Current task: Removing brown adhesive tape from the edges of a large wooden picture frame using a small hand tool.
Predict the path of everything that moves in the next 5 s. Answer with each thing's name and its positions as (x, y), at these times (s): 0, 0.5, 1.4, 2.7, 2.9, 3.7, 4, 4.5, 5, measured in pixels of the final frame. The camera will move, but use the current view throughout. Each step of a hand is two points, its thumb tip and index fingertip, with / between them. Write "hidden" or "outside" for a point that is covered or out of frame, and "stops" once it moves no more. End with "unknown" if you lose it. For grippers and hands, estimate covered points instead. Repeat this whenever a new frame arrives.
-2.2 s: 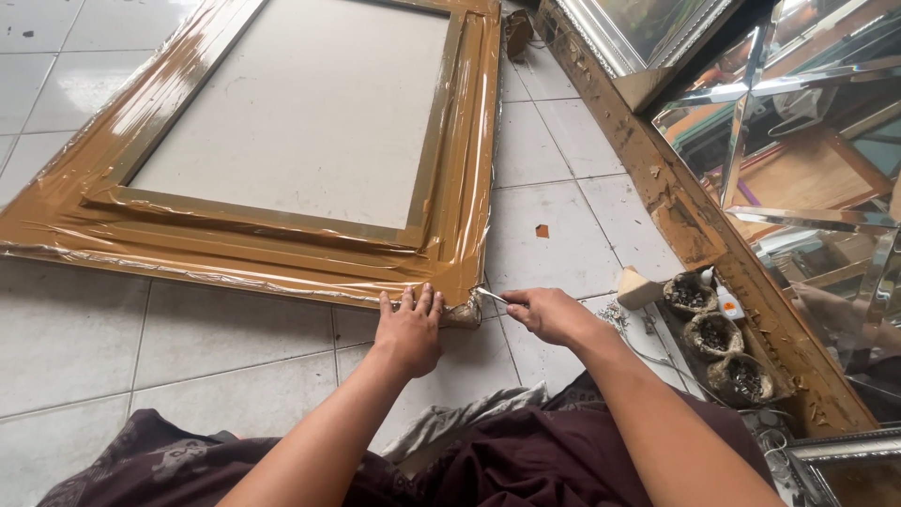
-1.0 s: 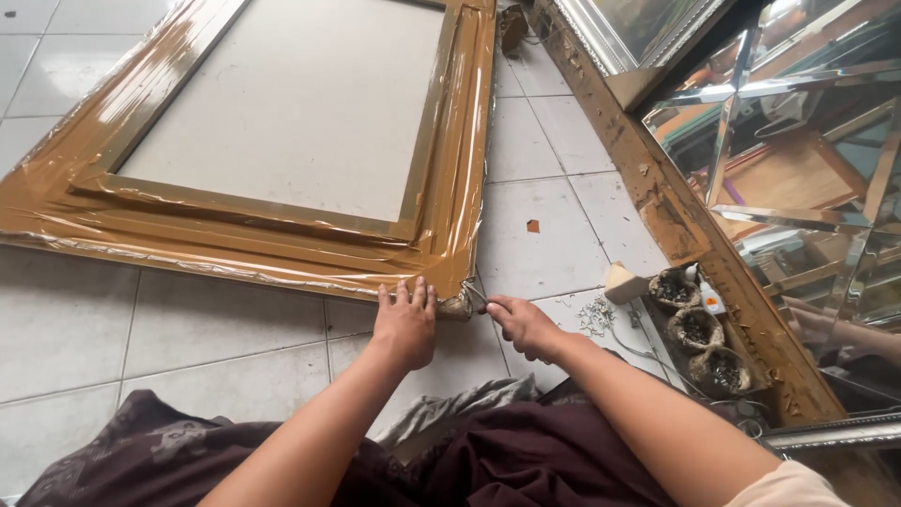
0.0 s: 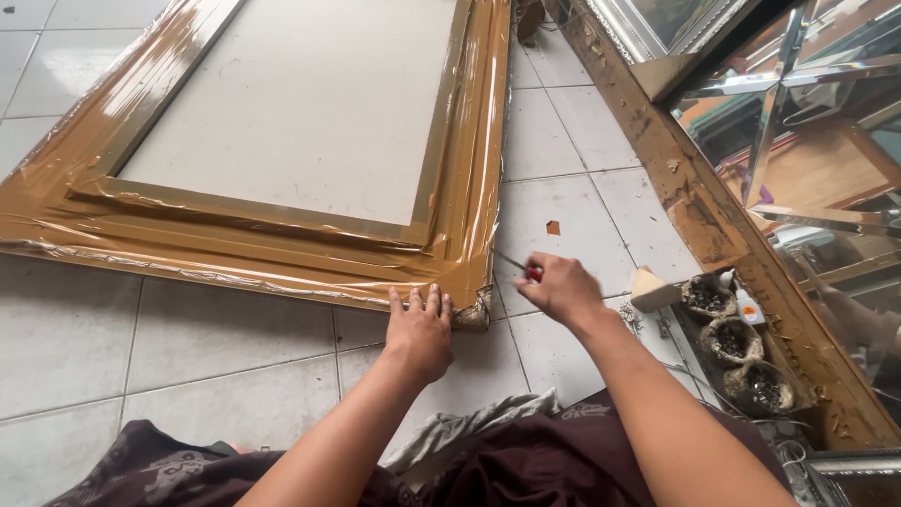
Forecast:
red-handled screwdriver: (531, 272) (489, 276) (556, 230) (526, 306) (524, 308) (511, 323) (515, 326) (521, 291) (508, 278)
right hand: (520, 284)/(528, 280) (483, 282)/(486, 284) (536, 254)/(543, 255) (533, 308)/(525, 309) (529, 310)/(519, 309) (514, 313)/(500, 321) (514, 312)/(504, 332) (516, 247)/(526, 284) (502, 293)/(502, 289)

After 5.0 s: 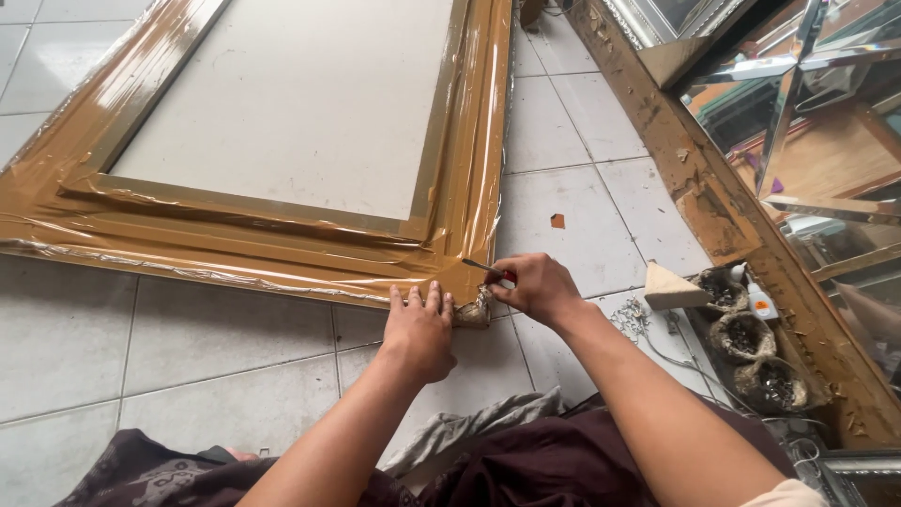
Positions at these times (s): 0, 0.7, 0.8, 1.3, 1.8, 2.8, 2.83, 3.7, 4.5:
red-handled screwdriver: (500, 273) (501, 274) (503, 273) (499, 275) (500, 270) (499, 269) (497, 271) (593, 255) (521, 272)
right hand: (494, 289)/(494, 284) (487, 292)/(493, 293) (488, 289)/(493, 288) (486, 289)/(492, 291) (483, 285)/(487, 280) (486, 286)/(488, 282) (486, 286)/(488, 283) (580, 284)/(580, 276) (506, 300)/(506, 288)

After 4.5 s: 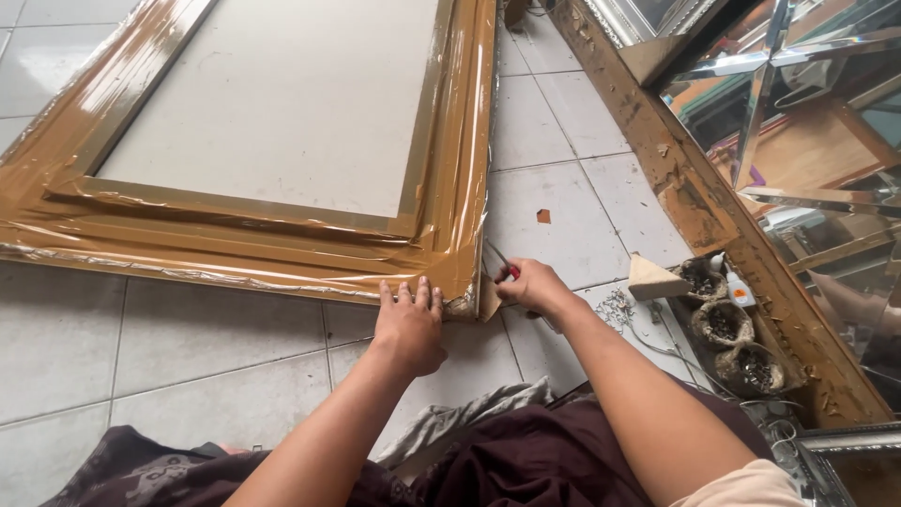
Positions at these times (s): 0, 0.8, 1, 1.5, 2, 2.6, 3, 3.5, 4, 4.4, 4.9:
red-handled screwdriver: (511, 269) (517, 282) (514, 281) (494, 292) (491, 315) (493, 321) (493, 319) (493, 316) (472, 318) (463, 319) (465, 315)
left hand: (440, 355)/(435, 294) (440, 354)/(436, 295) (441, 354)/(435, 295) (448, 356)/(440, 292) (420, 294)/(418, 241) (420, 274)/(401, 209) (439, 277)/(401, 212) stops
right hand: (496, 297)/(497, 286) (513, 282)/(509, 281) (511, 282)/(507, 284) (484, 288)/(496, 305) (488, 295)/(475, 296) (493, 305)/(475, 304) (494, 303)/(477, 298) (493, 299)/(475, 295) (479, 303)/(467, 312) (471, 311)/(467, 311) (477, 298)/(460, 308)

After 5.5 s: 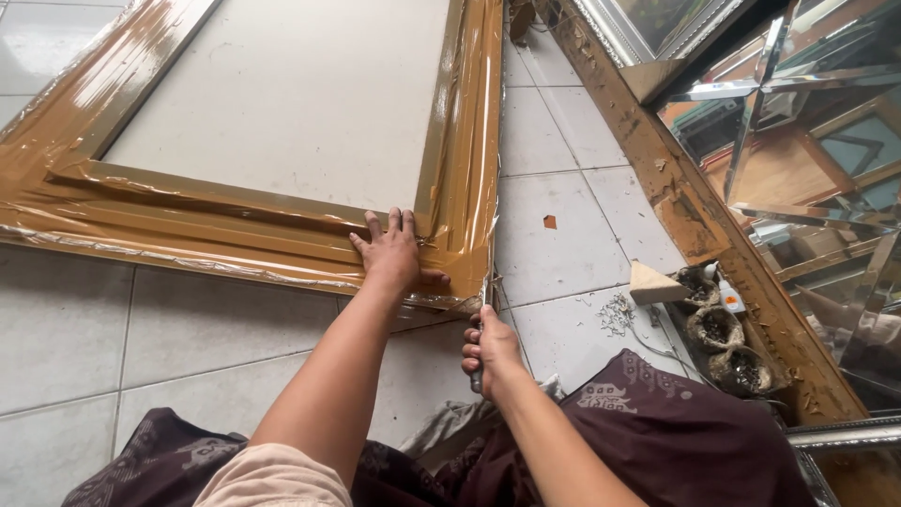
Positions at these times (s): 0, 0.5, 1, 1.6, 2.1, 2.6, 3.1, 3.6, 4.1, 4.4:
red-handled screwdriver: (481, 321) (473, 314) (530, 217) (484, 264) (486, 260) (590, 225) (615, 290) (488, 269) (491, 263) (487, 270)
left hand: (445, 279)/(407, 213) (444, 282)/(406, 215) (441, 273)/(433, 249) (422, 320)/(398, 274) (427, 324)/(400, 270) (426, 322)/(400, 267) (425, 323)/(414, 274) (451, 324)/(464, 295) (447, 324)/(457, 304) (443, 317)/(452, 300)
right hand: (494, 304)/(479, 318) (491, 301)/(481, 301) (512, 211)/(513, 228) (473, 282)/(478, 276) (477, 275)/(491, 283) (573, 246)/(582, 255) (597, 307)/(620, 304) (476, 292)/(478, 274) (472, 285)/(483, 282) (466, 296)/(479, 287)

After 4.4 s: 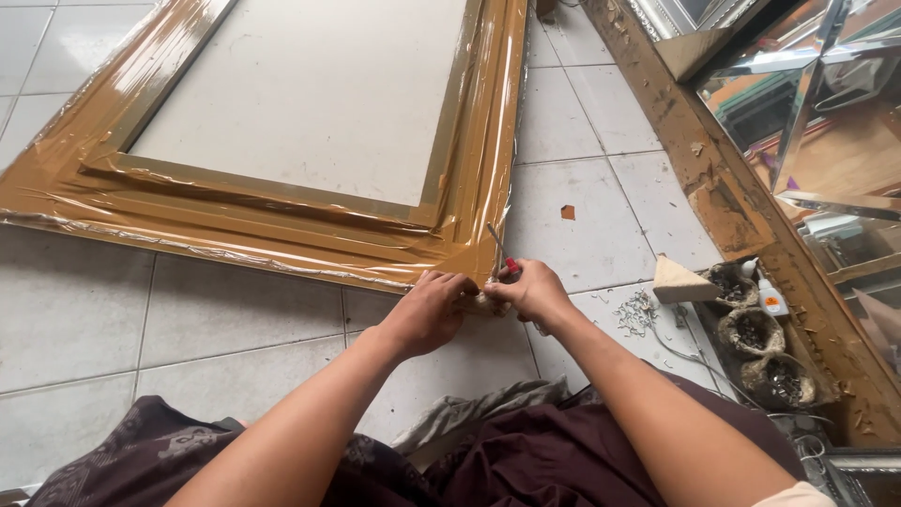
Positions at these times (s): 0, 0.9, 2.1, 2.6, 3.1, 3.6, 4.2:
red-handled screwdriver: (510, 265) (539, 287) (540, 287) (542, 291) (541, 298) (533, 307) (543, 195)
left hand: (461, 312)/(471, 295) (425, 298)/(408, 220) (429, 298)/(414, 209) stops
right hand: (487, 291)/(501, 282) (535, 289)/(533, 285) (545, 287)/(540, 289) (549, 292)/(541, 293) (542, 302)/(541, 307) (530, 299)/(555, 324) (523, 184)/(536, 207)

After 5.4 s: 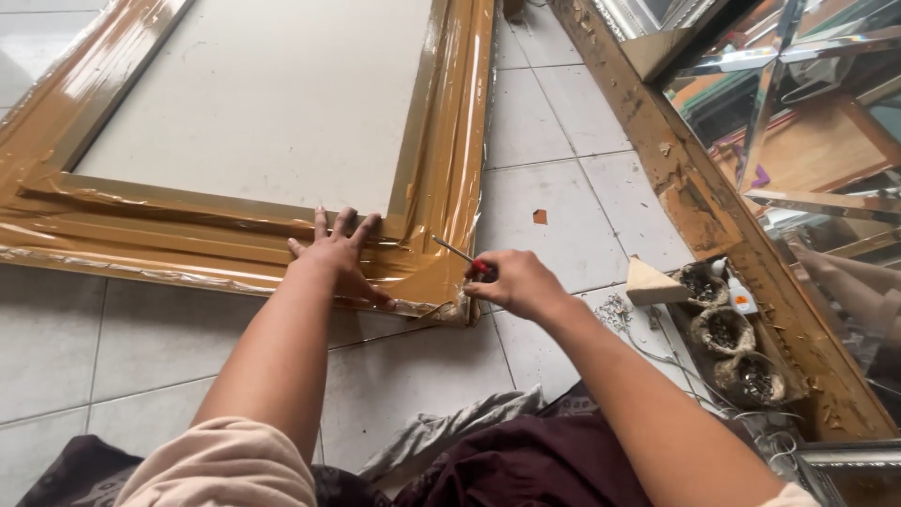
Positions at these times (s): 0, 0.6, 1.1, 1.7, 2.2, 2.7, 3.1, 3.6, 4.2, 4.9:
red-handled screwdriver: (479, 265) (588, 251) (554, 242) (472, 295) (513, 291) (521, 287) (524, 288) (515, 286) (510, 294) (508, 320)
left hand: (393, 308)/(375, 218) (389, 310)/(374, 218) (393, 311)/(377, 219) (393, 308)/(378, 219) (395, 310)/(377, 219) (394, 309)/(378, 218) (436, 337)/(460, 306) (429, 319)/(443, 303) (430, 316)/(407, 223) (431, 317)/(408, 225)
right hand: (458, 292)/(474, 285) (580, 276)/(589, 284) (538, 273)/(546, 263) (468, 327)/(481, 324) (512, 290)/(507, 288) (522, 286)/(516, 284) (519, 288)/(522, 292) (508, 284)/(511, 293) (512, 297)/(512, 298) (493, 285)/(512, 333)

